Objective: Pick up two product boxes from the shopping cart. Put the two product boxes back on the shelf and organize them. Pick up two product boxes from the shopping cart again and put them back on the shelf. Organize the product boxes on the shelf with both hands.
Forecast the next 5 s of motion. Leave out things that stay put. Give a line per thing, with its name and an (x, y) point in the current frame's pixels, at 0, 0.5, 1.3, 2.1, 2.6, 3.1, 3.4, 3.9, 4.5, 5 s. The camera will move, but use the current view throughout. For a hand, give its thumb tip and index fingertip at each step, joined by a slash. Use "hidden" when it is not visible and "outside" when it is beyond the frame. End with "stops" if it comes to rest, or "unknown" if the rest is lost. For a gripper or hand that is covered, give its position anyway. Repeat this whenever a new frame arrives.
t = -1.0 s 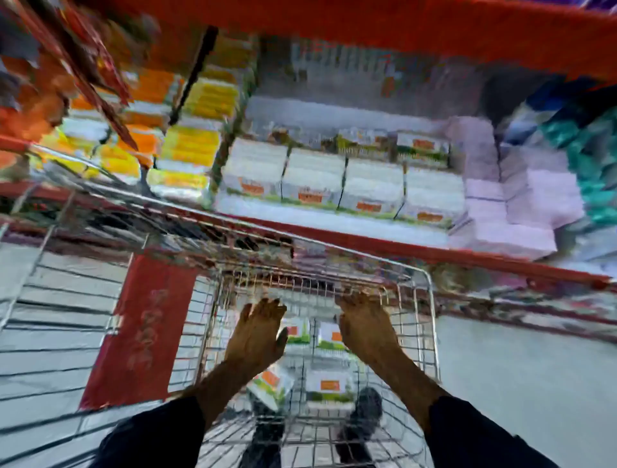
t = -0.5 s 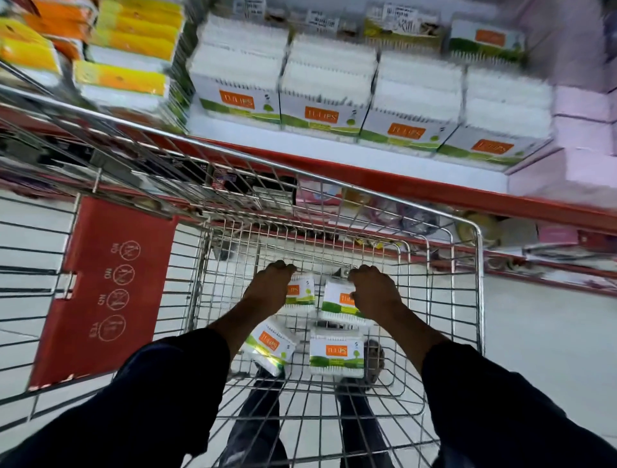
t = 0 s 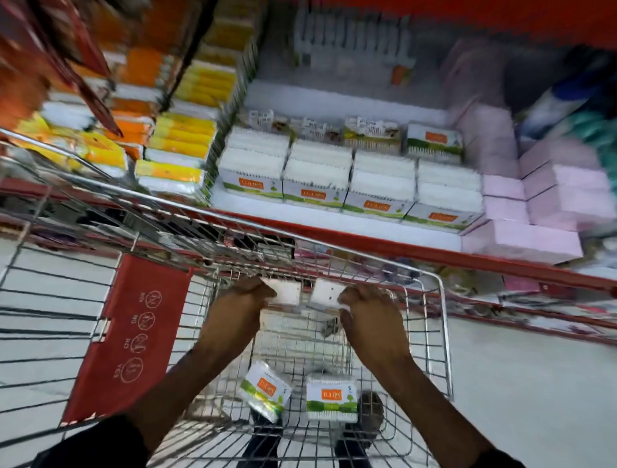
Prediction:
white and green Tulips box: (280, 292) (234, 181) (251, 197) (242, 195) stops
white and green Tulips box: (330, 295) (309, 188) (298, 201) (309, 205) stops
white and green Tulips box: (265, 390) (265, 390) (265, 390) (275, 399) (286, 374) (328, 261) (411, 206) (400, 213) (393, 216) (390, 215)
white and green Tulips box: (332, 398) (332, 398) (332, 398) (327, 399) (322, 373) (418, 251) (480, 215) (449, 223) (441, 226) (448, 223)
left hand: (250, 313)/(271, 299) (202, 193)/(217, 177) (223, 208)/(242, 191) (267, 392)/(280, 380) (265, 376)/(281, 364) (297, 293)/(321, 270) (376, 225)/(400, 206) (371, 233)/(395, 213) (375, 232)/(396, 218) (357, 221)/(369, 202)
right hand: (353, 326)/(344, 310) (330, 211)/(326, 195) (317, 209)/(310, 198) (336, 379)/(331, 361) (341, 378)/(334, 368) (442, 286)/(435, 261) (506, 242)/(501, 222) (475, 250)/(462, 223) (461, 238)/(446, 222) (437, 231)/(427, 211)

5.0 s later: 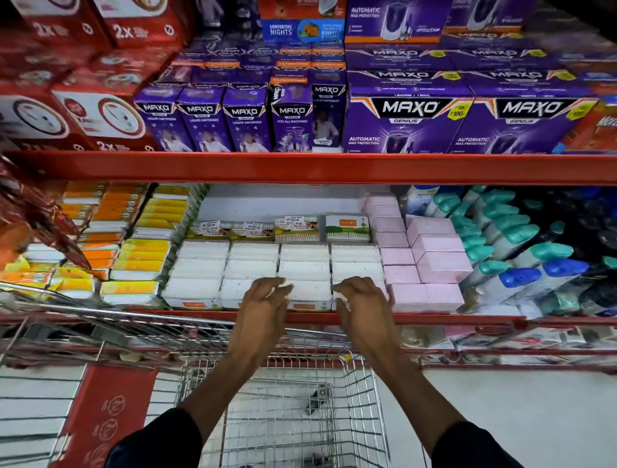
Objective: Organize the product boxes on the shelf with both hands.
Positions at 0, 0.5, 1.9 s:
white and green Tulips box: (307, 294) (297, 294) (292, 295)
left hand: (280, 304)/(288, 287) (230, 311)/(249, 293) (246, 333)/(230, 290)
right hand: (343, 302)/(333, 287) (306, 302)/(294, 290) (275, 324)/(299, 285)

